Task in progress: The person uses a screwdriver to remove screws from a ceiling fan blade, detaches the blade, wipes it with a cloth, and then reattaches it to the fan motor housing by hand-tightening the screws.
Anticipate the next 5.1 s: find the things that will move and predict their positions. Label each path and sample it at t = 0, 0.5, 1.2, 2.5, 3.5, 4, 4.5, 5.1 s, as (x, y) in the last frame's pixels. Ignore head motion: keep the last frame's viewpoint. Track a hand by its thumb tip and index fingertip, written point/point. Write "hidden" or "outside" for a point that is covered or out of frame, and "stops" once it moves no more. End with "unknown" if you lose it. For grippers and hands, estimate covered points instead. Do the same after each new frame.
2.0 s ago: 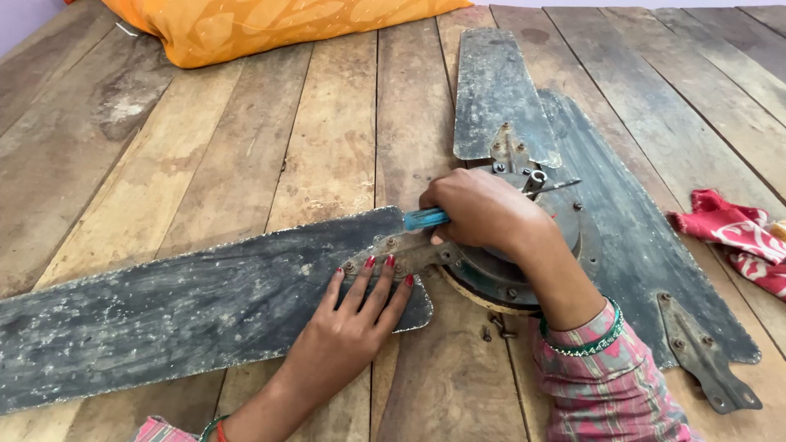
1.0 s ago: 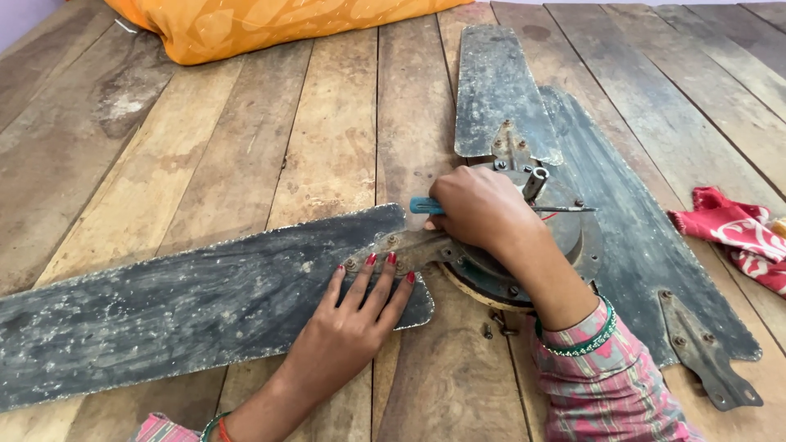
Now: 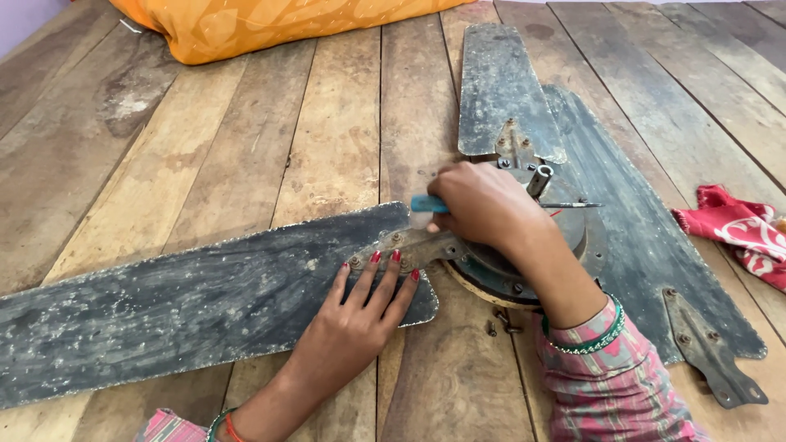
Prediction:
blue-handled screwdriver: (440, 204) (445, 218) (433, 217) (509, 348) (509, 354) (518, 341) (383, 196) (378, 170)
worn dark fan blade: (203, 304) (202, 304) (204, 303) (230, 306) (216, 306) (212, 307) (183, 303) (209, 279)
left hand: (389, 310)/(410, 277) (387, 310)/(409, 277) (387, 310)/(409, 276) (380, 306)/(407, 268) (381, 304)/(408, 271) (381, 300)/(407, 272) (393, 305)/(412, 266) (394, 296)/(416, 260)
right hand: (432, 227)/(442, 204) (447, 242)/(436, 214) (451, 211)/(431, 210) (508, 331)/(499, 317) (507, 342)/(507, 330) (492, 329)/(508, 322) (386, 206)/(394, 192) (362, 192)/(381, 180)

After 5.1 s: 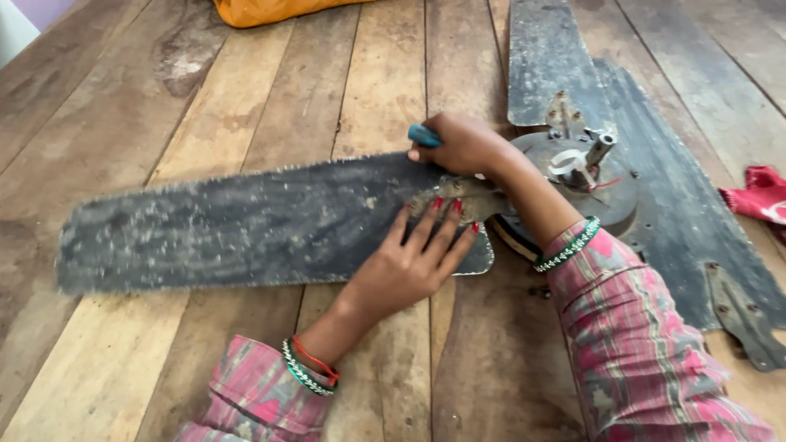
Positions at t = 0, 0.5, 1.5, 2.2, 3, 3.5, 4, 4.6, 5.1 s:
blue-handled screwdriver: (427, 138) (629, 92) outside outside outside outside (762, 180) (717, 199) (705, 193)
worn dark fan blade: (276, 227) (409, 109) (733, 155) (721, 175) (697, 123) stops
round fan motor housing: (571, 192) (571, 192) (551, 201) (562, 199) (554, 197) (560, 201) (564, 197) (558, 196) (567, 192)
worn dark fan blade: (550, 61) (550, 61) (550, 61) (550, 61) (550, 61) (606, 74) (739, 137) outside outside
left hand: (443, 257)/(468, 224) (541, 234)/(597, 224) (652, 222)/(631, 170) (655, 218)/(639, 175) (647, 245)/(665, 204) (637, 262)/(660, 224) (568, 285)/(612, 264) (497, 257)/(536, 241) (604, 275)/(630, 220)
right hand: (410, 158)/(429, 148) (586, 102)/(592, 109) outside outside outside outside (726, 170)/(752, 168) (685, 193)/(694, 187) (695, 192)/(697, 179)

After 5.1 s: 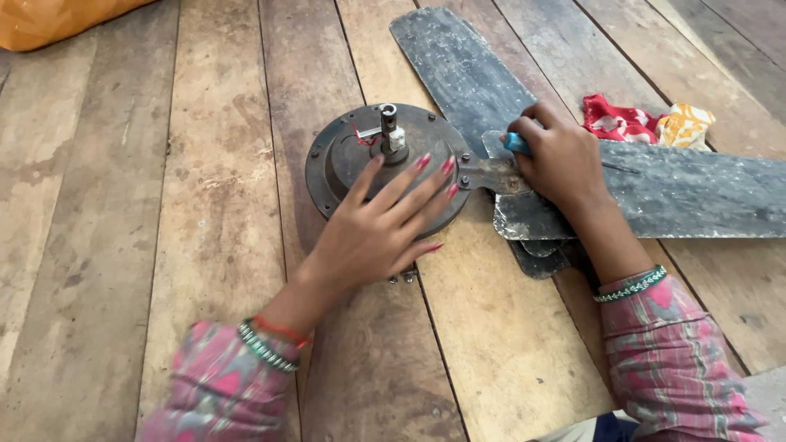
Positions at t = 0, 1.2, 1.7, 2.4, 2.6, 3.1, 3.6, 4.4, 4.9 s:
blue-handled screwdriver: (519, 145) (529, 82) (525, 86) (533, 77) (521, 74) (493, 66) (499, 68) (494, 69) (493, 64)
worn dark fan blade: (657, 192) (647, 177) stops
left hand: (439, 245)/(447, 188) (459, 237)/(455, 166) stops
right hand: (512, 145)/(511, 133) (511, 29)/(524, 53) (506, 38)/(518, 59) (511, 40)/outside (494, 41)/outside (483, 24)/outside (502, 34)/(512, 11) (501, 12)/outside (514, 10)/outside

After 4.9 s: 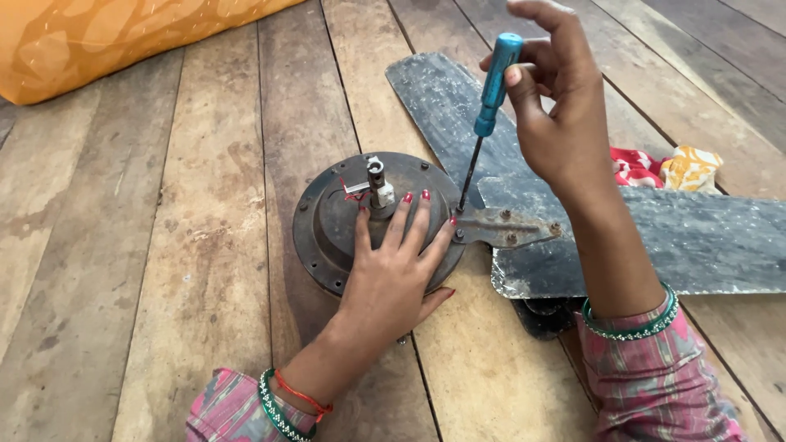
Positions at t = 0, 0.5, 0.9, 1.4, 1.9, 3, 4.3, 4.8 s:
right hand: (508, 62)/(514, 13) (466, 86)/(495, 47) (468, 92)/(513, 37) (469, 96)/(512, 40) (469, 104)/(500, 39) (470, 95)/(509, 48) (491, 77)/(495, 46) (501, 70)/(524, 17)

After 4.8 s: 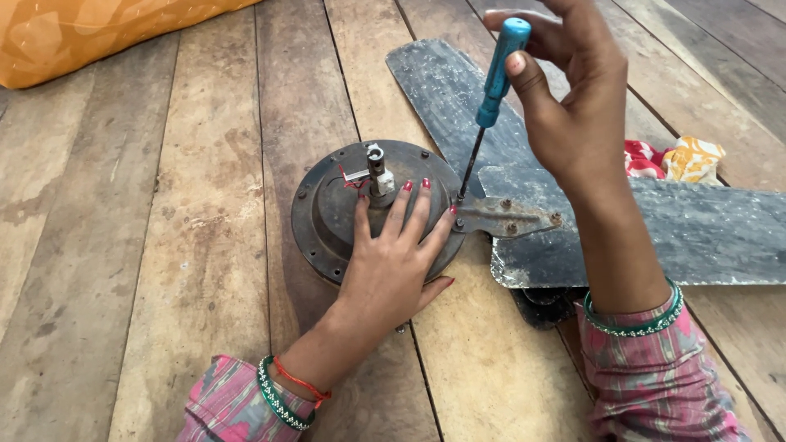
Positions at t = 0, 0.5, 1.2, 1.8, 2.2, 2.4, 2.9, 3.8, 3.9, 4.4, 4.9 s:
blue-handled screwdriver: (490, 108) (490, 108) (486, 107) (488, 106) (485, 106) (494, 106) (465, 158) (435, 218) (390, 284) (470, 283) (414, 238)
left hand: (452, 281)/(451, 209) (452, 281)/(451, 210) (452, 281)/(451, 210) (452, 280)/(451, 209) (452, 280)/(450, 209) (453, 282)/(451, 210) (451, 281)/(450, 210) (353, 213)/(373, 161) (338, 199)/(347, 147) (356, 205)/(352, 162) (363, 207)/(362, 171)
right hand: (503, 55)/outside (502, 55)/(512, 4) (495, 61)/(498, 20) (475, 74)/(511, 23) (502, 58)/(504, 18) (490, 58)/(507, 16) (452, 185)/(453, 154) (433, 244)/(415, 217) (405, 280)/(383, 274) (370, 313)/(353, 305) (393, 277)/(381, 239)

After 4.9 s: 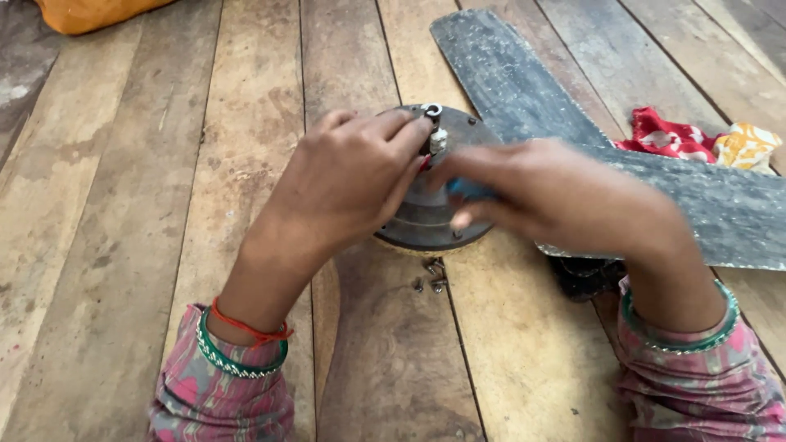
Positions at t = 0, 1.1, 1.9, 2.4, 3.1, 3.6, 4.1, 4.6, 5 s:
blue-handled screwdriver: (473, 189) (560, 104) (551, 99) (542, 109) (544, 103) (555, 104) (555, 93) (546, 94) (553, 95)
left hand: (421, 160)/(422, 126) (492, 238)/(483, 190) stops
right hand: (452, 224)/(439, 189) (546, 56)/(575, 23) (534, 63)/outside (531, 74)/(573, 28) (542, 69)/(558, 13) (556, 67)/(577, 34) (557, 51)/(580, 18) (565, 39)/(576, 5) (572, 32)/outside

